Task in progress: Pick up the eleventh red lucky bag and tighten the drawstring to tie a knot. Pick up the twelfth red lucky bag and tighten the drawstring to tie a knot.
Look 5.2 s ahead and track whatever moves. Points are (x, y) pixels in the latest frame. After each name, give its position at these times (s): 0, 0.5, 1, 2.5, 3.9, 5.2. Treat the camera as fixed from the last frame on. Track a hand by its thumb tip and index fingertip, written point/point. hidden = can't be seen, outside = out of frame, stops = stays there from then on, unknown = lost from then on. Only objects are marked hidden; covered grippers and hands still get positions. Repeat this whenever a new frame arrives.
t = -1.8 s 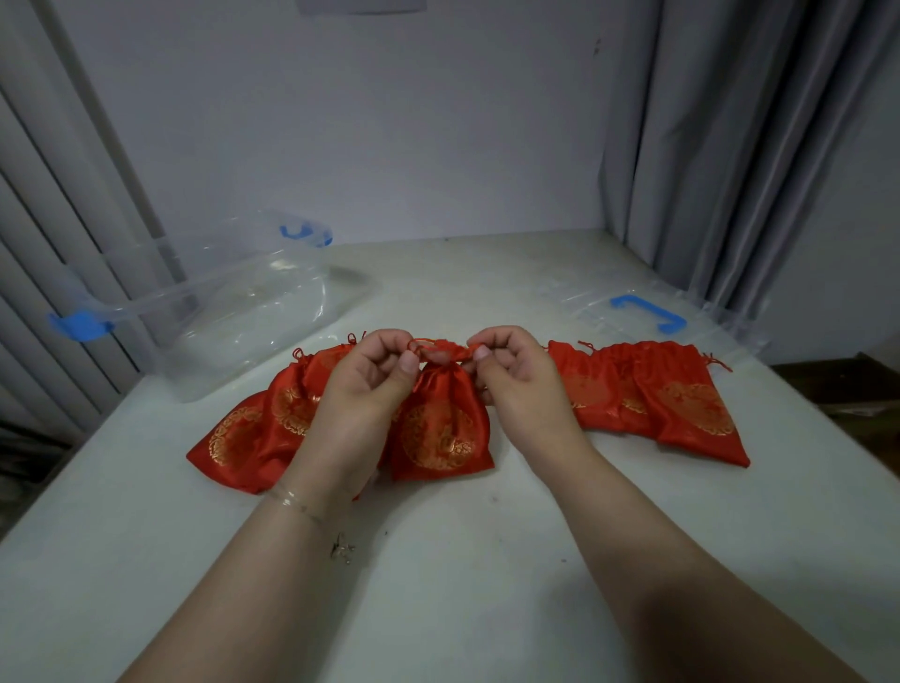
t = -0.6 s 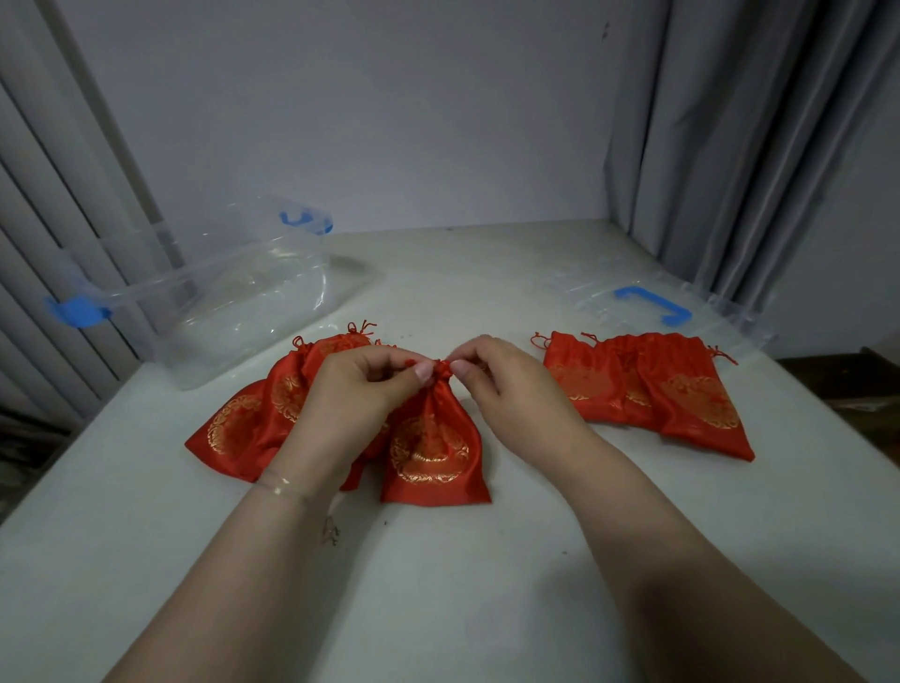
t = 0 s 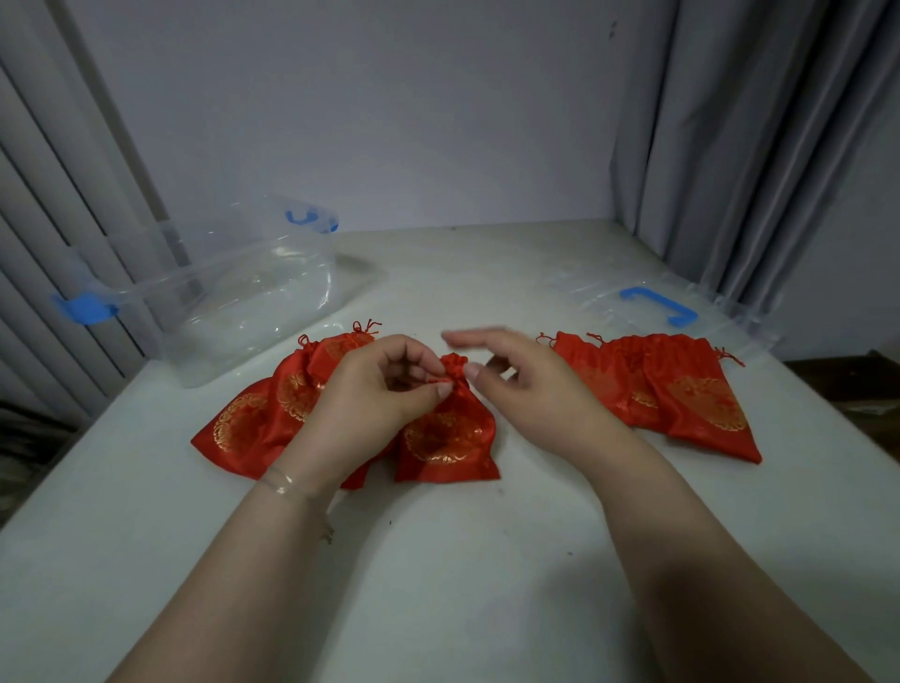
red drawstring bag with gold emblem: (447, 427) (451, 453) (455, 458) (436, 384) (424, 358) (424, 358)
red drawstring bag with gold emblem: (592, 375) (592, 375) (592, 375) (504, 344) (472, 418) (457, 445)
left hand: (448, 389)/(440, 378) (438, 372)/(447, 364) (453, 379)/(453, 376) (448, 354)/(469, 369) (407, 313)/(451, 348) (436, 362)/(441, 353)
right hand: (462, 366)/(442, 347) (454, 363)/(453, 373) (464, 386)/(451, 380) (512, 354)/(495, 336) (501, 333)/(516, 359) (486, 335)/(488, 367)

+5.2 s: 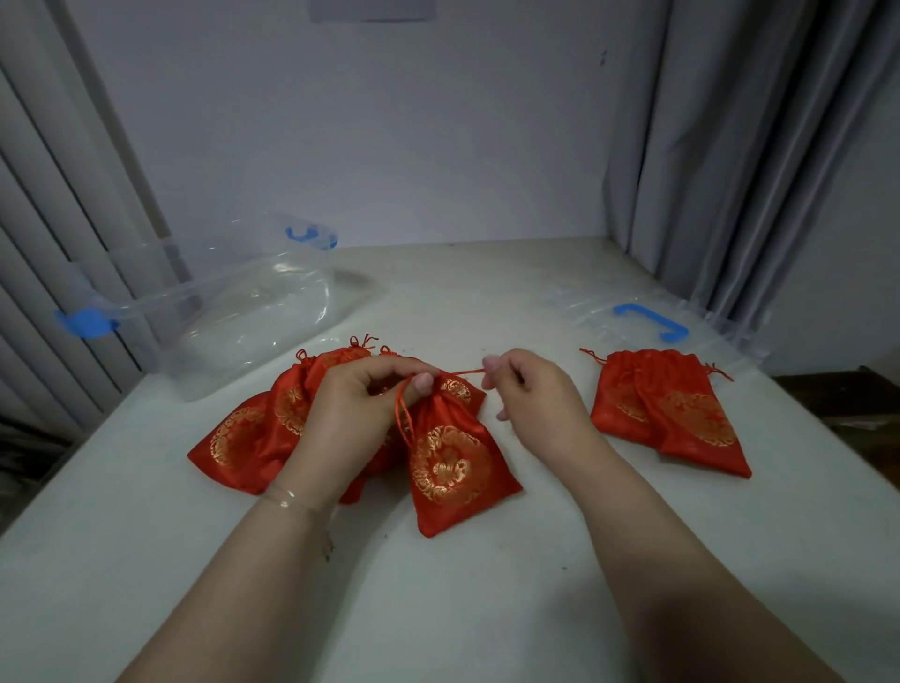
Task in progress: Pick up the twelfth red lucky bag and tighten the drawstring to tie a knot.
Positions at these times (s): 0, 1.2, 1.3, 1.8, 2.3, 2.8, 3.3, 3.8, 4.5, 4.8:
red drawstring bag with gold emblem: (453, 459) (451, 472) (451, 473) (466, 445) (466, 464) (434, 464) (444, 464) (445, 459) (441, 453) (442, 449)
left hand: (433, 377)/(438, 369) (441, 388)/(456, 386) (442, 387)/(458, 386) (449, 377)/(441, 395) (462, 380)/(464, 404) (442, 390)/(443, 389) (451, 391)/(456, 389) (437, 378)/(443, 380) (421, 377)/(434, 364) (413, 382)/(436, 374)
right hand: (482, 351)/(484, 383) (461, 396)/(456, 394) (468, 393)/(464, 393) (487, 377)/(490, 378) (465, 374)/(462, 385) (456, 376)/(453, 377) (465, 364)/(440, 349) (461, 364)/(466, 382) (431, 408)/(449, 429) (447, 385)/(458, 414)

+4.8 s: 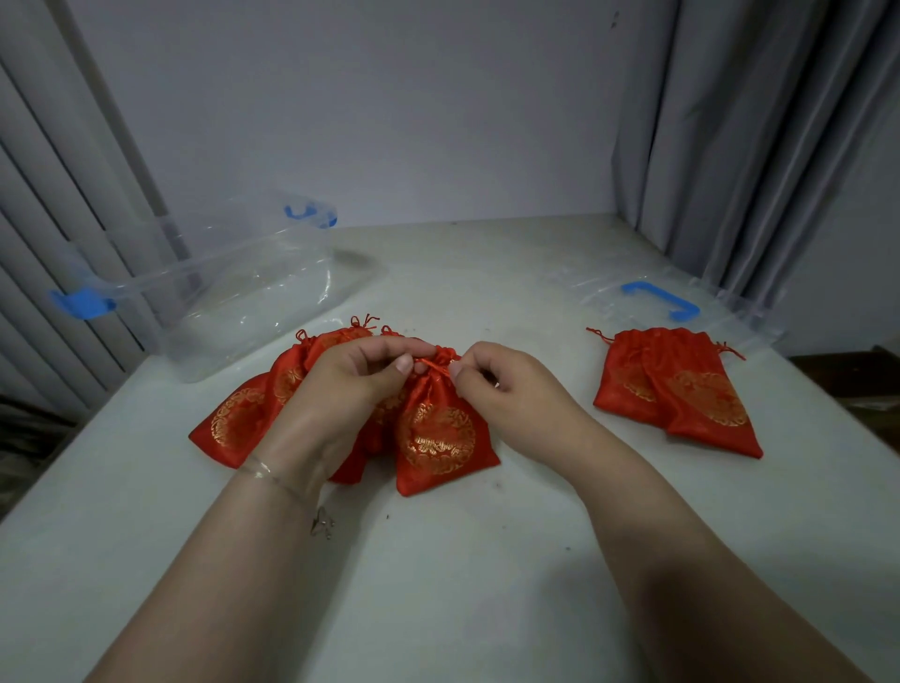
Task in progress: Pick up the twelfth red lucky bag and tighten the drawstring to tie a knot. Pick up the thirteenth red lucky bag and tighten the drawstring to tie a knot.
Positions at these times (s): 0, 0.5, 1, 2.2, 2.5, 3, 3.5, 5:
red drawstring bag with gold emblem: (442, 428) (441, 428) (445, 453) (434, 448) (390, 405) (375, 469) stops
red drawstring bag with gold emblem: (703, 393) (703, 393) (703, 393) (703, 393) (703, 393) (714, 400) (557, 390) (428, 442)
left hand: (413, 361)/(437, 352) (425, 373)/(431, 354) (446, 375)/(451, 358) (445, 372)/(436, 372) (384, 336)/(371, 332) (427, 357)/(437, 355) (460, 368)/(480, 386) (445, 352)/(445, 380)
right hand: (448, 364)/(459, 393) (448, 371)/(465, 397) (453, 351)/(459, 376) (477, 368)/(481, 367) (556, 347)/(566, 323) (598, 369)/(630, 363) (530, 367)/(512, 356) (510, 335)/(511, 367)

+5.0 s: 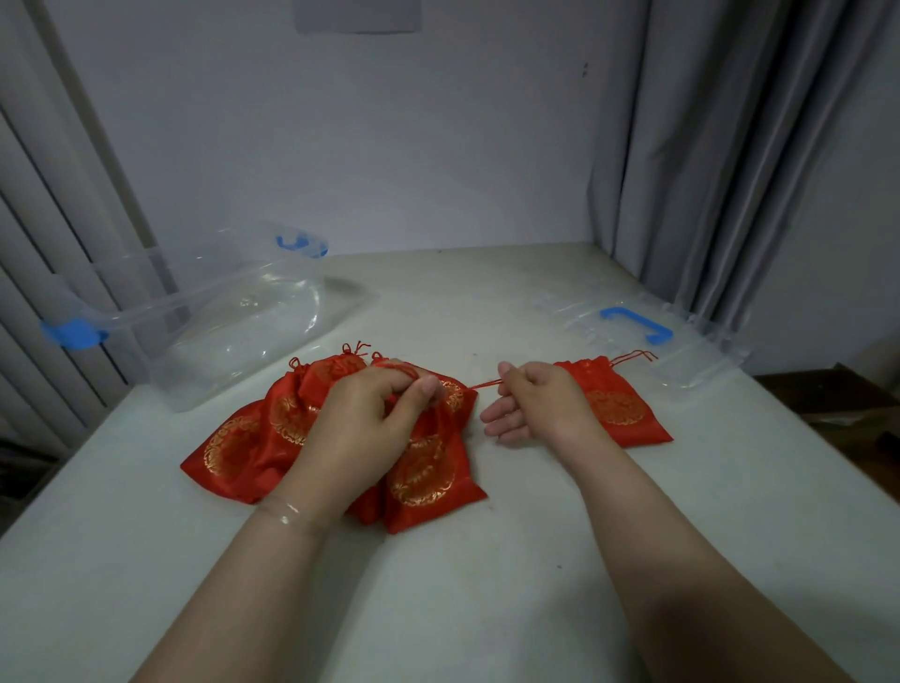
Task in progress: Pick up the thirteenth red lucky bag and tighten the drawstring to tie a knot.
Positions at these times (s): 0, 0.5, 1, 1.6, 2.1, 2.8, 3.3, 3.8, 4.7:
red drawstring bag with gold emblem: (426, 465) (424, 466) (444, 469) (457, 459) (451, 467) (457, 460) (437, 461) (443, 468) (446, 463)
left hand: (438, 378)/(438, 405) (426, 400)/(434, 398) (440, 393)/(442, 384) (447, 414)/(437, 402) (427, 389)/(448, 381) (443, 388)/(455, 393) (421, 372)/(411, 390) (443, 423)/(449, 411) (443, 399)/(449, 396)
right hand: (498, 360)/(499, 390) (446, 364)/(422, 376) (464, 361)/(473, 383) (457, 372)/(442, 371) (457, 394)/(441, 385) (469, 393)/(469, 398) (440, 390)/(434, 390) (434, 393)/(419, 392) (445, 382)/(435, 379)

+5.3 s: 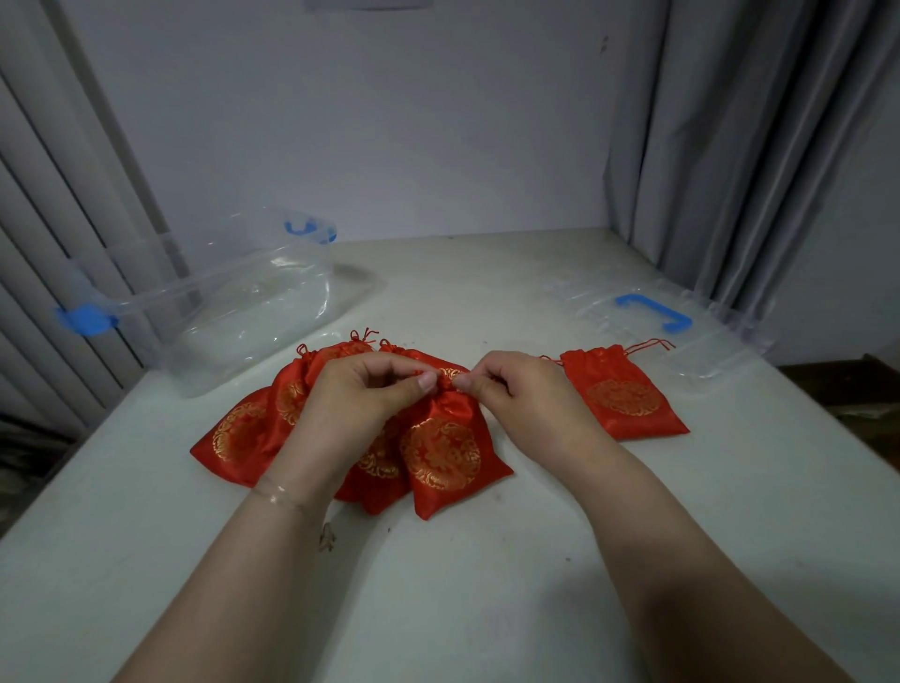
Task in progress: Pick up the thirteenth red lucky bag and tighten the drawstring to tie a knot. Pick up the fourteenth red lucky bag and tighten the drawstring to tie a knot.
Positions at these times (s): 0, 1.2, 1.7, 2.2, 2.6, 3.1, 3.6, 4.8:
red drawstring bag with gold emblem: (449, 451) (453, 456) (449, 458) (429, 419) (415, 469) stops
red drawstring bag with gold emblem: (623, 394) (623, 394) (623, 394) (623, 394) (623, 390) (466, 365) (435, 369) (453, 427)
left hand: (435, 379)/(442, 374) (447, 380)/(456, 371) (443, 379)/(444, 382) (398, 361)/(391, 348) (454, 410)/(459, 400) (455, 364)/(467, 354) (422, 339)/(436, 369) (377, 332)/(395, 373)
right hand: (452, 374)/(469, 399) (458, 359)/(454, 364) (469, 378)/(464, 379) (533, 360)/(545, 349) (588, 392)/(594, 376) (511, 344)/(494, 322) (443, 376)/(427, 368) (502, 339)/(513, 363)

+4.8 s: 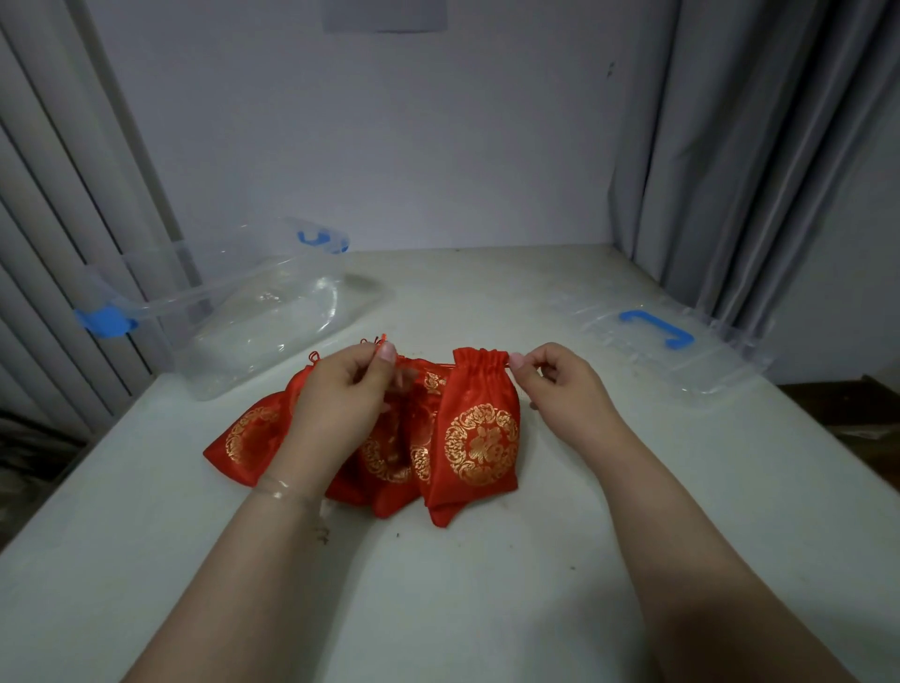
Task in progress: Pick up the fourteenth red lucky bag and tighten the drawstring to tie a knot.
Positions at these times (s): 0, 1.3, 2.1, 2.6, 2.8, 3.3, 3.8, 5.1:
red drawstring bag with gold emblem: (477, 430) (485, 450) (479, 442) (490, 463) (480, 467) (494, 460) (514, 460) (487, 473)
left hand: (391, 340)/(407, 381) (454, 389)/(463, 384) (436, 381)/(432, 367) (459, 399)/(466, 390) (459, 393)/(470, 377) (458, 381)/(459, 388) (486, 392)/(482, 409) (460, 397)/(466, 397)
right hand: (510, 350)/(520, 373) (468, 361)/(449, 371) (503, 369)/(502, 391) (484, 365)/(465, 354) (476, 386)/(457, 375) (491, 382)/(490, 385) (493, 385)/(492, 385) (453, 393)/(448, 353)

